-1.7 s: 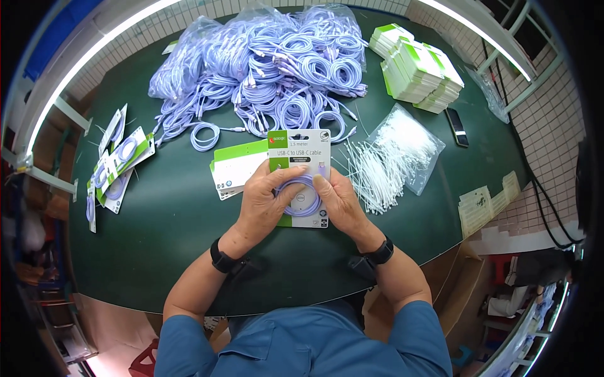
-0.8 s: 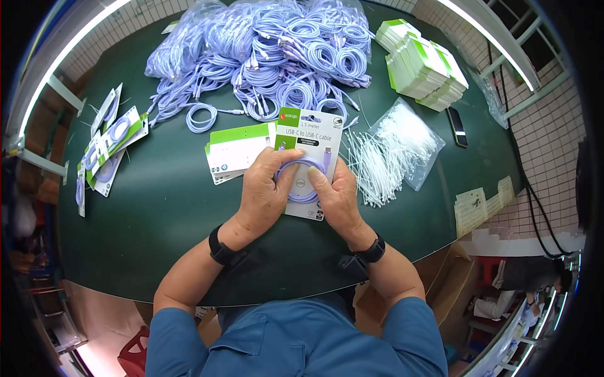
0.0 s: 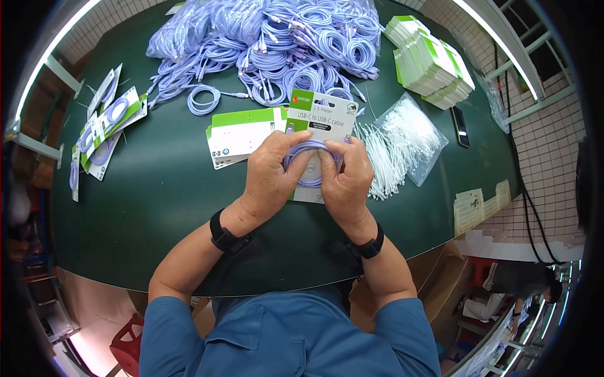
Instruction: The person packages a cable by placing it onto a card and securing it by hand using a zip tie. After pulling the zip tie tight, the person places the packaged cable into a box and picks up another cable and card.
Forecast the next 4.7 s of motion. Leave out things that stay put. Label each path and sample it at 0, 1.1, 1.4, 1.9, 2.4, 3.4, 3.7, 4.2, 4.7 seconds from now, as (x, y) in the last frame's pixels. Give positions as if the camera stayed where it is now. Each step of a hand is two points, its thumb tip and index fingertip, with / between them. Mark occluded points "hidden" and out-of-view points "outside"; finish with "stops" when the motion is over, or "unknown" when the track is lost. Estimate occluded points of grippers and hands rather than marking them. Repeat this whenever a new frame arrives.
green and white packaging card: (315, 147) (324, 147) (310, 166) (300, 157) (302, 157) (268, 120) (277, 136) (275, 133) (284, 138)
coiled purple cable: (311, 164) (310, 160) (308, 177) (306, 158) (305, 158) (276, 127) (287, 140) hidden hidden
white zip tie: hidden hidden hidden hidden hidden (328, 149) (337, 140) (348, 141) (362, 193)
left hand: (305, 153)/(306, 141) (299, 162)/(300, 140) (289, 171)/(301, 150) (301, 153)/(280, 110) (292, 150)/(294, 138) (264, 133)/(260, 117) (271, 142)/(266, 129) (283, 152)/(279, 137) (293, 168)/(280, 161)
right hand: (321, 151)/(327, 142) (345, 141)/(380, 114) (320, 168)/(328, 130) (318, 162)/(324, 143) (320, 160)/(323, 141) (336, 154)/(340, 150) (343, 145)/(345, 136) (349, 142)/(351, 141) (346, 185)/(352, 181)

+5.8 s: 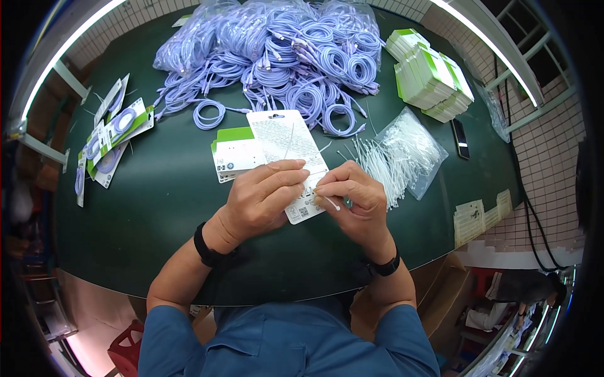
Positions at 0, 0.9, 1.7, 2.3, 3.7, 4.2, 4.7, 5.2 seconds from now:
green and white packaging card: (291, 166) (299, 190) (307, 187) (302, 184) (308, 197) stops
coiled purple cable: hidden (303, 188) (309, 189) (308, 181) (310, 194) stops
white zip tie: (328, 200) (312, 180) (312, 190) (308, 198) (330, 187) (330, 162) (319, 187) (318, 195)
left hand: (304, 197)/(298, 188) (282, 161)/(293, 157) (297, 177)/(301, 158) (291, 167)/(297, 150) (304, 179)/(306, 166) (307, 184)/(307, 171) stops
right hand: (320, 195)/(321, 192) (321, 188)/(323, 180) (311, 200)/(313, 198) (301, 213)/(312, 211) (318, 195)/(330, 195) (319, 181)/(321, 170) (321, 197)/(319, 193) (323, 195)/(323, 190)

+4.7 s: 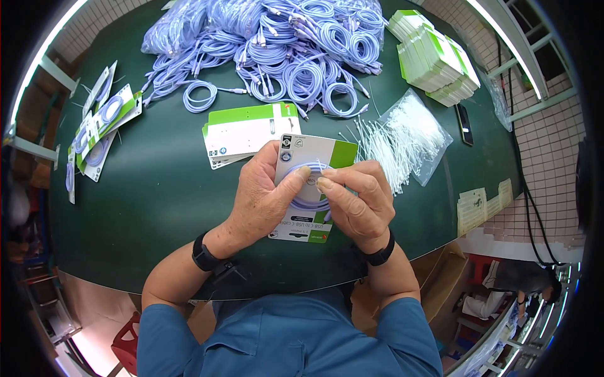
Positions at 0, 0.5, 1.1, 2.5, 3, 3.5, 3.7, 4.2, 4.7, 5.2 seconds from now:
green and white packaging card: (310, 189) (309, 189) (309, 189) (307, 187) (317, 196) (315, 203) (311, 199) (315, 196) (320, 204) (309, 202)
coiled purple cable: (311, 187) (311, 186) (310, 186) (307, 184) (316, 198) (315, 205) (312, 201) (313, 199) (316, 207) (312, 203)
white zip tie: (321, 174) (319, 183) (319, 183) (316, 180) (323, 189) (324, 200) (318, 192) (320, 192) (326, 195) (317, 186)
left hand: (305, 170)/(306, 152) (305, 170)/(305, 154) (307, 171)/(306, 155) (306, 175)/(302, 156) (310, 188)/(310, 167) (308, 197)/(308, 174) (306, 190)/(305, 169) (305, 191)/(307, 168) (311, 197)/(314, 175) (318, 193)/(312, 170)
right hand: (322, 185)/(320, 182) (324, 182)/(325, 178) (323, 178)/(327, 177) (321, 174)/(320, 168) (338, 153)/(332, 152) (331, 175)/(328, 179) (326, 170)/(324, 173) (325, 165)/(327, 172) (323, 158)/(328, 162) (322, 151)/(332, 151)

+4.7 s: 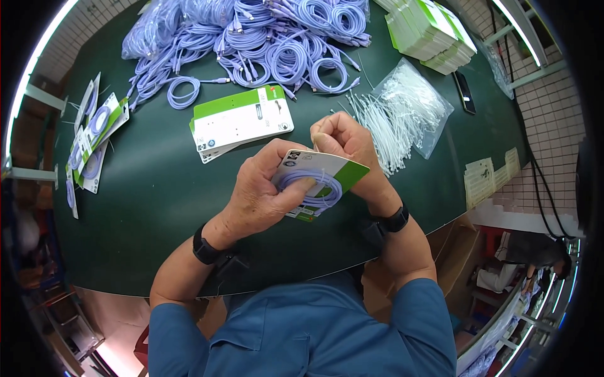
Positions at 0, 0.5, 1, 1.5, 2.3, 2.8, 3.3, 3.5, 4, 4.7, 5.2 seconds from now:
green and white packaging card: (315, 186) (304, 185) (303, 183) (292, 167) (310, 150) (306, 159) (313, 147) (309, 148) (302, 138) (297, 130) (306, 97)
coiled purple cable: (311, 189) (307, 186) (306, 181) (295, 164) (312, 141) (310, 151) (312, 140) (308, 143) (316, 143) (308, 131) (318, 112)
white zip tie: (322, 175) (312, 167) (305, 133) hidden hidden hidden hidden hidden hidden hidden hidden
left hand: (305, 179)/(306, 156) (312, 174)/(303, 151) (308, 173)/(301, 158) (288, 147)/(287, 128) (304, 170)/(307, 144) (311, 179)/(315, 168) (311, 169)/(316, 159) (299, 174)/(307, 165) (298, 175)/(306, 165) (309, 162)/(304, 151) (291, 143)/(271, 120)
right hand: (314, 137)/(321, 141) (314, 130)/(324, 129) (331, 112)/(335, 110) (298, 161)/(297, 135) (333, 121)/(320, 116) (319, 127)/(311, 119) (332, 117)/(320, 107) (327, 122)/(318, 110) (329, 136)/(331, 117) (321, 126)/(329, 115) (338, 118)/(347, 105)

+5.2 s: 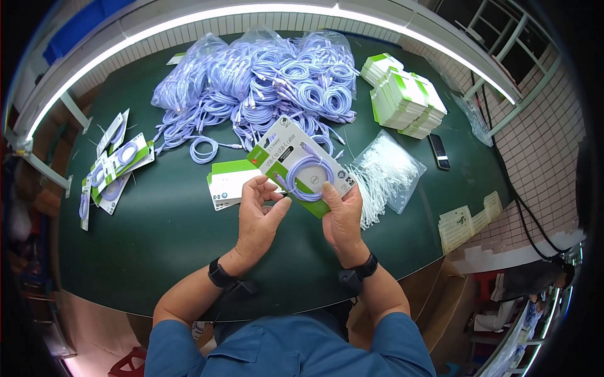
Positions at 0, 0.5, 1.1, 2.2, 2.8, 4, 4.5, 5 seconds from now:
green and white packaging card: (301, 167) (276, 180) (286, 192) (287, 192) (289, 191) (291, 199) (292, 194) (301, 191)
coiled purple cable: (310, 178) (278, 194) (288, 207) (287, 207) (289, 207) (290, 212) (290, 206) (297, 201)
left hand: (288, 200)/(274, 182) (276, 190)/(275, 175) (288, 202)/(286, 182) (287, 201)/(286, 183) (288, 201)/(284, 182) (284, 200)/(287, 189) (282, 196)/(281, 182) (287, 195)/(287, 181)
right hand: (324, 183)/(331, 174) (303, 196)/(323, 171) (299, 199)/(304, 186) (298, 200)/(298, 186) (303, 200)/(313, 181) (292, 207)/(294, 183) (296, 204)/(300, 180) (305, 196)/(316, 171)

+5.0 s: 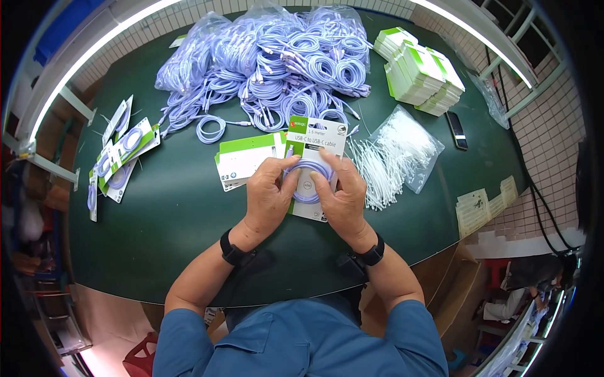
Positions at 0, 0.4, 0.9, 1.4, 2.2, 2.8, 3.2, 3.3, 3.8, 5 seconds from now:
green and white packaging card: (311, 170) (309, 168) (311, 169) (307, 171) (304, 170) (311, 174) (311, 174) (303, 174) (306, 174) (290, 168)
coiled purple cable: (308, 180) (305, 180) (306, 184) (305, 185) (303, 183) (309, 186) (310, 188) (302, 189) (305, 190) (291, 182)
left hand: (296, 174)/(296, 159) (293, 169)/(295, 157) (284, 167)/(287, 157) (284, 168)/(286, 159) (288, 179)/(289, 162) (293, 180)/(289, 179) (295, 177)/(292, 174) (289, 180)/(284, 177) (289, 173)/(286, 162) (276, 168)/(272, 156)
right hand: (316, 175)/(326, 148) (313, 175)/(314, 161) (316, 175)/(317, 164) (313, 175)/(313, 164) (311, 174)/(311, 161) (315, 177)/(314, 167) (316, 176)/(315, 169) (310, 177)/(309, 169) (313, 178)/(317, 162) (301, 183)/(303, 167)

